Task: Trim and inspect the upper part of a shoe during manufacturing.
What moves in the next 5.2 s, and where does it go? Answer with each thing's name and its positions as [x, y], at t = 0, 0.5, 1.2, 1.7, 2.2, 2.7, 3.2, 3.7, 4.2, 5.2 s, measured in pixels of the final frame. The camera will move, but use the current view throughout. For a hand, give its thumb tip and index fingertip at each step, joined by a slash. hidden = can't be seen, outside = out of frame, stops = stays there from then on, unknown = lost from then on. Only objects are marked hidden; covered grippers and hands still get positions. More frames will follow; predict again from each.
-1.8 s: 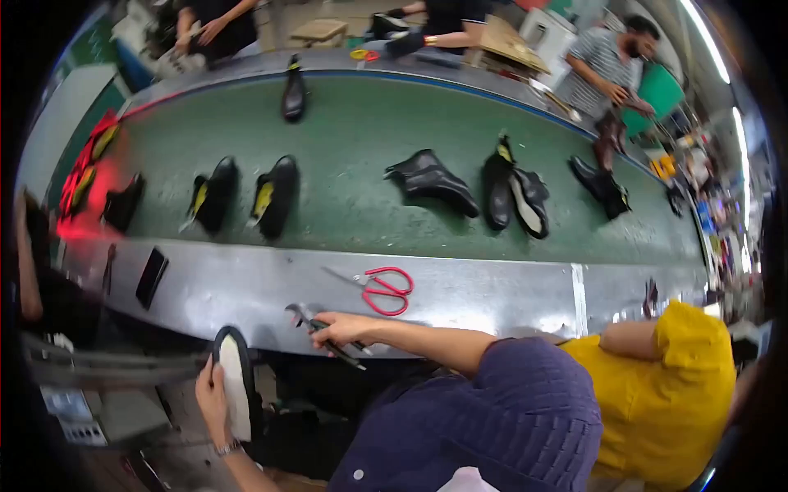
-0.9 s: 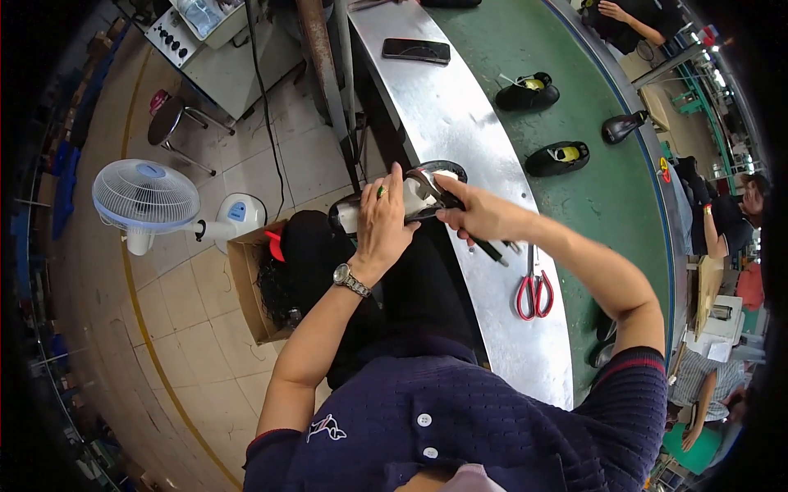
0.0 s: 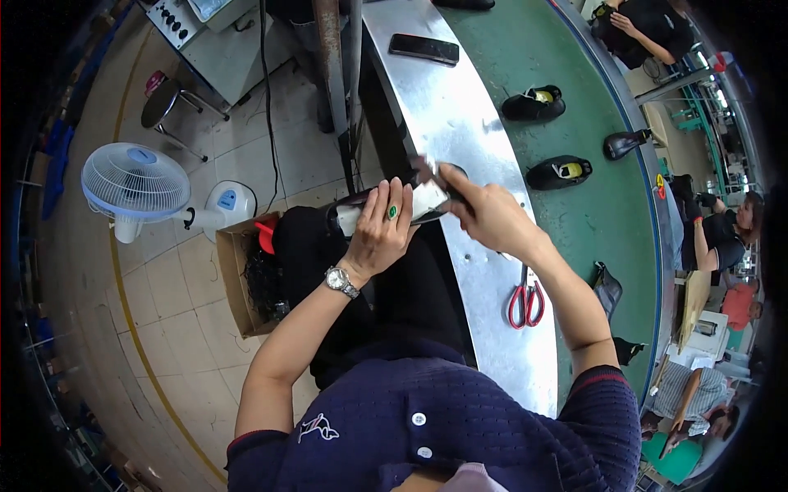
black ankle boot with white insole: [404, 202] [410, 200] [406, 194] [401, 192] [406, 192] [406, 186] [405, 186] [400, 185] [398, 176] [382, 179]
green-handled lasting pliers: [446, 188] [444, 180] [416, 183] [429, 200] [405, 217] [407, 179] [414, 162] [392, 177] [362, 166] [381, 138]
left hand: [411, 223]/[408, 186] [414, 222]/[412, 186] [407, 217]/[394, 189] [372, 199]/[371, 178] [373, 228]/[375, 179] [379, 219]/[381, 183] [383, 211]/[381, 186] [386, 211]/[382, 180] [353, 217]/[349, 179] [362, 200]/[371, 163]
right hand: [451, 203]/[445, 160] [448, 209]/[445, 171] [425, 212]/[416, 159] [428, 216]/[424, 177] [404, 236]/[403, 217] [419, 213]/[407, 158] [425, 201]/[420, 140] [412, 207]/[400, 157] [380, 216]/[369, 151] [388, 163]/[385, 132]

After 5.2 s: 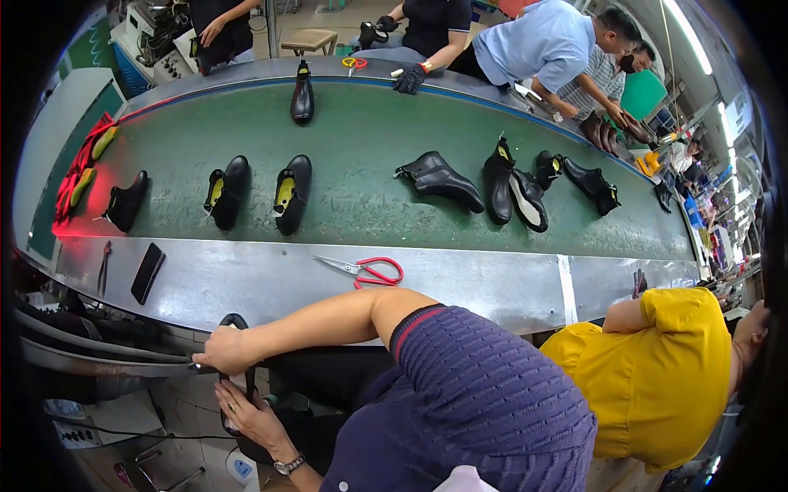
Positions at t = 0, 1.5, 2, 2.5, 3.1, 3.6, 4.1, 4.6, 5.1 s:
black ankle boot with white insole: [236, 375] [271, 445] [268, 431] [266, 435] [271, 418] [269, 413] stops
green-handled lasting pliers: [203, 365] [258, 446] hidden hidden [217, 439] [230, 434] [243, 426] [258, 453] [283, 450]
left hand: [250, 396]/[221, 381] [271, 461]/[272, 464] [278, 440]/[262, 435] [287, 465]/[251, 438] [249, 423]/[244, 405] [255, 420]/[249, 403] [261, 442]/[270, 407] [295, 430]/[277, 411] [309, 433]/[297, 417]
right hand: [223, 368]/[200, 359] [283, 439]/[262, 443] [283, 428]/[272, 439] [288, 431]/[265, 446] [226, 418]/[199, 439] [239, 418]/[211, 433] [258, 410]/[230, 423] [265, 424]/[240, 452] [290, 420]/[267, 452]

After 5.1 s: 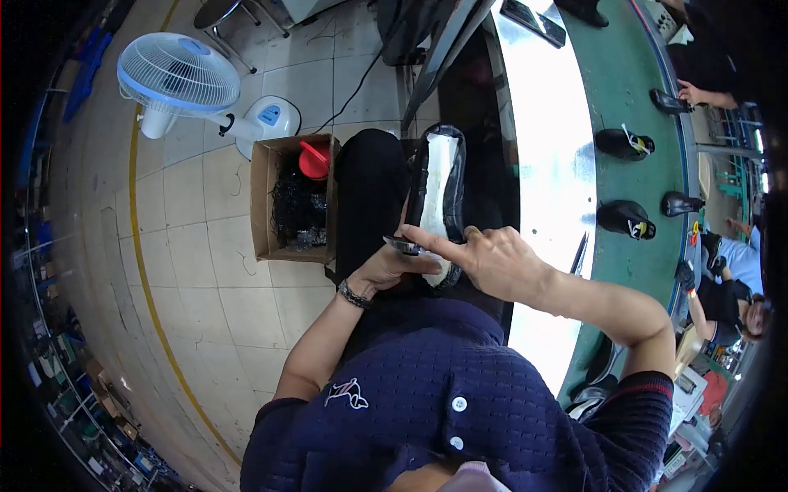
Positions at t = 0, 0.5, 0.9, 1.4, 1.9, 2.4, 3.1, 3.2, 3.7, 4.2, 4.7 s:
black ankle boot with white insole: [437, 207] [436, 197] [445, 207] [505, 184] [569, 230] [576, 233] [550, 263] [548, 259] [554, 265] [620, 227] [619, 203]
green-handled lasting pliers: [409, 247] [460, 264] [497, 203] [555, 240] [565, 240] [587, 246] stops
left hand: [422, 266]/[432, 242] [416, 249]/[424, 220] [398, 190]/[411, 184] [458, 243]/[450, 175] [506, 272]/[531, 169] [507, 270]/[535, 174] [532, 268]/[518, 224] [527, 265]/[509, 217] [532, 270]/[520, 223] [575, 196]/[575, 186] [581, 160]/[587, 167]
right hand: [460, 258]/[407, 228] [457, 278]/[401, 252] [476, 234]/[483, 174] [535, 254]/[555, 234] [542, 254]/[559, 229] [554, 290]/[563, 228] [535, 284]/[536, 270] [534, 281]/[536, 270] [533, 280]/[540, 267] [567, 288]/[605, 233] [566, 260]/[603, 208]

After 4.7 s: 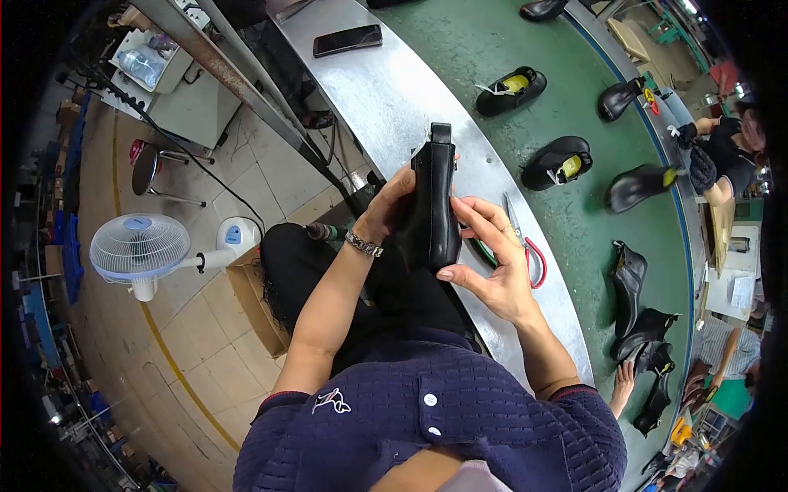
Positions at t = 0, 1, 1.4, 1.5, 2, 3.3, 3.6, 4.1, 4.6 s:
black ankle boot with white insole: [431, 207] [607, 232] [619, 238] [612, 236] [619, 243] stops
black ankle boot with yellow last: [557, 164] [557, 164] [557, 164] [557, 164] [557, 164] [455, 212] [460, 203] [512, 235] [488, 226]
left hand: [408, 172]/[451, 157] [432, 206]/[437, 188] [425, 202]/[434, 186] [426, 206]/[435, 191] [463, 276]/[481, 270] [447, 268]/[449, 181] [464, 268]/[445, 177] [523, 232]/[507, 192] [505, 224]/[495, 187]
right hand: [439, 282]/[454, 204] [587, 265]/[586, 266] [576, 263]/[597, 258] [574, 254]/[594, 249] [560, 215]/[586, 202] [485, 148]/[500, 176] [491, 198]/[500, 163] [540, 243]/[546, 230] [530, 239]/[542, 219]

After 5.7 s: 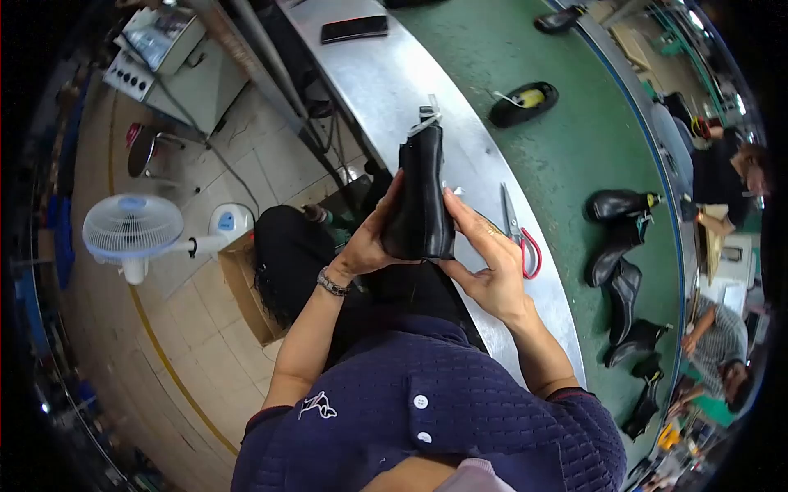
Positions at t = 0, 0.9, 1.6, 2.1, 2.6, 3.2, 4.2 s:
green-handled lasting pliers: [510, 227] [510, 227] [368, 222] [304, 211] [298, 200] [321, 211] [308, 159]
black ankle boot with yellow last: [420, 197] [308, 269] [348, 241] [368, 252] stops
left hand: [422, 266]/[399, 171] [287, 272]/[307, 265] [312, 227]/[311, 215] [298, 201]/[302, 180] [298, 200]/[305, 180] [300, 201]/[306, 181] [296, 197]/[297, 186]
right hand: [442, 264]/[445, 200] [484, 233]/[486, 202] [409, 250]/[402, 251] [348, 214]/[346, 236] [321, 200]/[346, 228] [351, 244]/[368, 243] [333, 201]/[352, 199]

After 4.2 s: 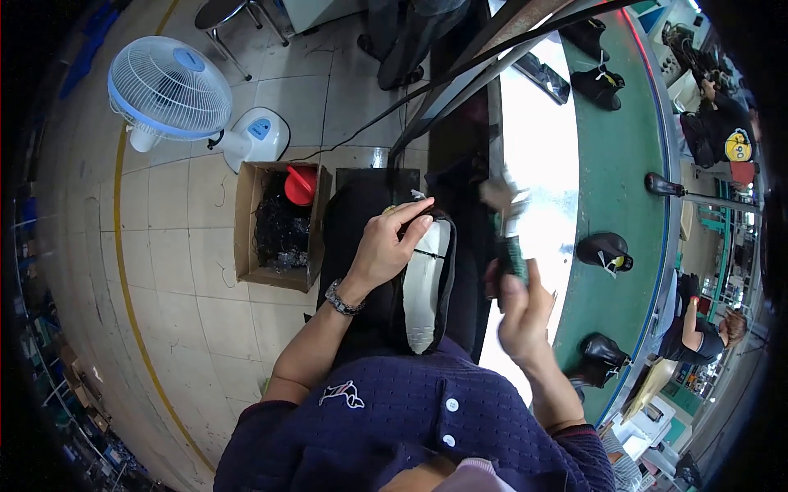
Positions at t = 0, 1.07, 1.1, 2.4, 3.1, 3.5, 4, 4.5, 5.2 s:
green-handled lasting pliers: [508, 234] [449, 227] [447, 228] [452, 350] [453, 342] [479, 326] [496, 277] stops
black ankle boot with yellow last: [426, 280] [421, 275] [420, 276] [420, 317] [426, 317] [450, 299] [378, 256] [389, 258] [373, 263]
red-handled scissors: [535, 334] [535, 334] [535, 334] [535, 334] [535, 334] [535, 334] [535, 334] [532, 329] [493, 335]
left hand: [431, 220]/[430, 202] [423, 271]/[406, 228] [426, 273]/[413, 233] [437, 297]/[425, 282] [443, 295]/[431, 289] [424, 356]/[432, 274] [358, 268]/[370, 249] [378, 221]/[389, 216] [362, 240]/[347, 207]
right hand: [491, 275]/[498, 276] [471, 267]/[486, 265] [466, 264]/[481, 262] [451, 346]/[443, 356] [443, 353]/[463, 367] [481, 310]/[477, 328] [515, 298]/[534, 285] [511, 342]/[525, 337] [476, 336]/[455, 338]

